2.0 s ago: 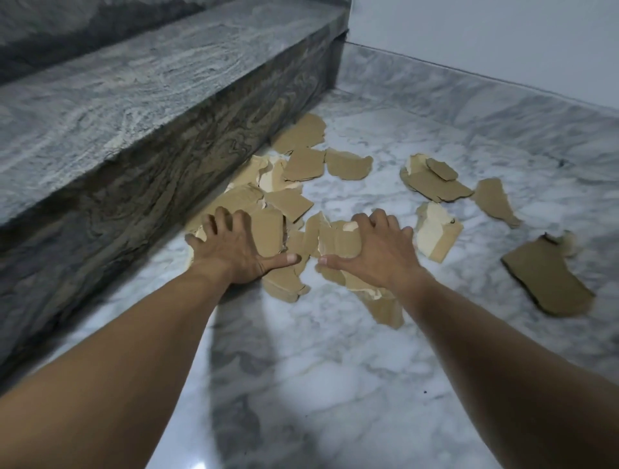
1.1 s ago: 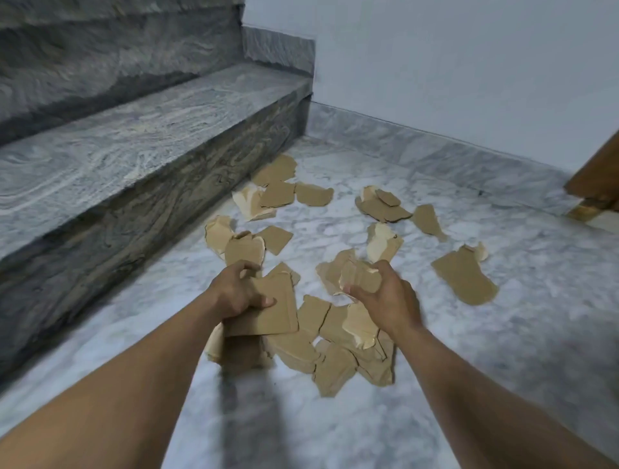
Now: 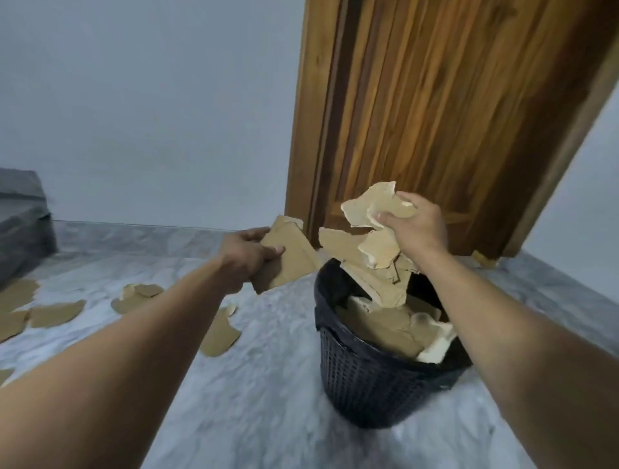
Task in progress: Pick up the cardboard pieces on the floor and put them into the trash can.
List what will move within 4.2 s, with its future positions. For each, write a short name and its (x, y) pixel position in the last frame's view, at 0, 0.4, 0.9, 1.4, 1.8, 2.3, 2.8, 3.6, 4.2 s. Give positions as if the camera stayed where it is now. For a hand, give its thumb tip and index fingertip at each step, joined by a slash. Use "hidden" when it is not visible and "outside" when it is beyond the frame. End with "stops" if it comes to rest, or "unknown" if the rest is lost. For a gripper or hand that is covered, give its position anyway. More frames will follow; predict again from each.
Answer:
bunch of cardboard pieces with a square piece: (285, 255) (366, 303) hidden hidden hidden hidden hidden hidden hidden
bunch of ragged cardboard scraps: (375, 227) (426, 311) (401, 328) hidden hidden hidden hidden hidden hidden
small bunch of brown cardboard scraps: hidden hidden hidden outside outside (21, 447) outside outside (50, 441)
left hand: (283, 250)/(274, 233) (352, 266)/(347, 265) (231, 286)/(233, 282) outside outside outside outside outside outside
right hand: (377, 209)/(396, 190) (432, 274)/(427, 276) (340, 251)/(346, 258) (69, 462)/(116, 398) outside outside outside outside/(5, 375) (32, 462)/(59, 437)

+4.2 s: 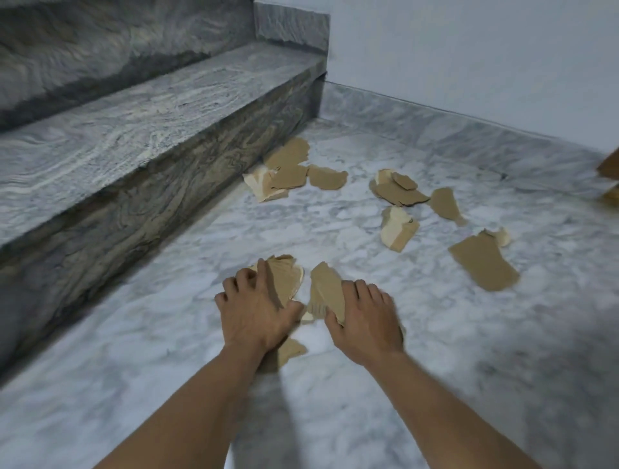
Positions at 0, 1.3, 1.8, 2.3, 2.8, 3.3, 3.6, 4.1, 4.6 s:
bunch of cardboard pieces with an oblong piece: (279, 295) (304, 454) outside outside (435, 373) outside outside hidden hidden
small bunch of brown cardboard scraps: (334, 295) (387, 371) (392, 378) (414, 401) (573, 388) outside outside hidden hidden
left hand: (298, 299)/(262, 261) (323, 434)/(306, 379) outside/(303, 431) (318, 450)/(300, 412) (459, 341)/(425, 300) outside outside outside (488, 222)/(457, 212)
right hand: (331, 311)/(346, 298) (385, 397)/(383, 343) (365, 405)/(377, 362) (404, 408)/(400, 402) (562, 375)/(577, 410) outside outside outside outside

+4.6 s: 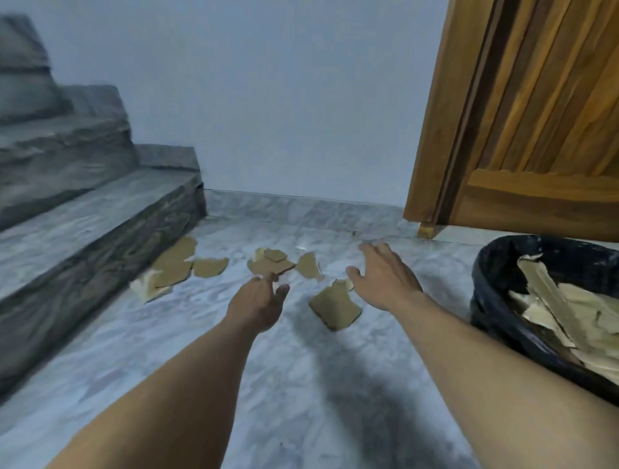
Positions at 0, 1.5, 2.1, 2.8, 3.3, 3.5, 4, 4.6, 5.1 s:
bunch of flat brown and cream cardboard pieces: (174, 269) (183, 267) (214, 294) (224, 323) (227, 320) (233, 321) (245, 314) (248, 299) (242, 307)
stack of torn brown and cream cardboard pieces: (271, 263) (271, 259) (293, 294) (306, 350) (297, 357) (310, 342) (375, 344) (347, 348) (324, 367)
left hand: (286, 281)/(275, 277) (206, 267)/(192, 255) (233, 296)/(227, 284) (245, 322)/(225, 318) (245, 320)/(214, 307) (245, 319)/(216, 311) (256, 315)/(234, 296) (255, 301)/(230, 287) (252, 312)/(228, 293)
right hand: (350, 262)/(362, 242) (245, 264)/(264, 248) (256, 299)/(283, 277) (267, 349)/(297, 329) (259, 348)/(288, 325) (271, 330)/(303, 312) (335, 318)/(380, 317) (307, 332)/(344, 321) (282, 349)/(318, 336)

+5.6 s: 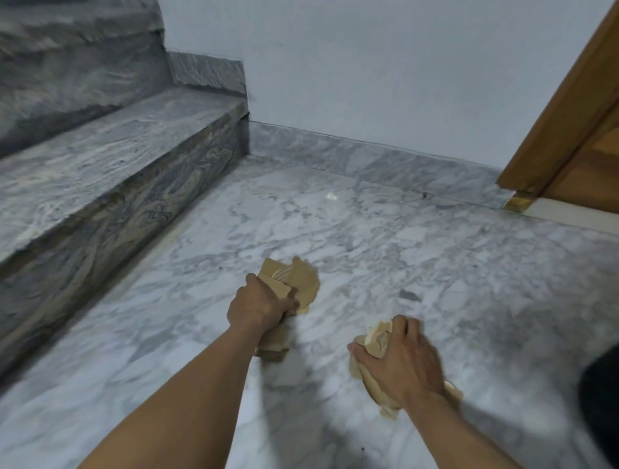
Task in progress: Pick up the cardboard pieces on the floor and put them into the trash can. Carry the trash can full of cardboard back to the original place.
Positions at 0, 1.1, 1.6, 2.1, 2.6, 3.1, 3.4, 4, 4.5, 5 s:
black mesh trash can with liner: (602, 401) (602, 401) (602, 401) outside outside hidden hidden hidden hidden hidden
bunch of flat brown and cream cardboard pieces: (282, 295) outside outside stops
stack of torn brown and cream cardboard pieces: (384, 364) outside outside stops
left hand: (300, 300)/(260, 287) outside outside outside unknown
right hand: (351, 346)/(391, 330) outside outside outside unknown

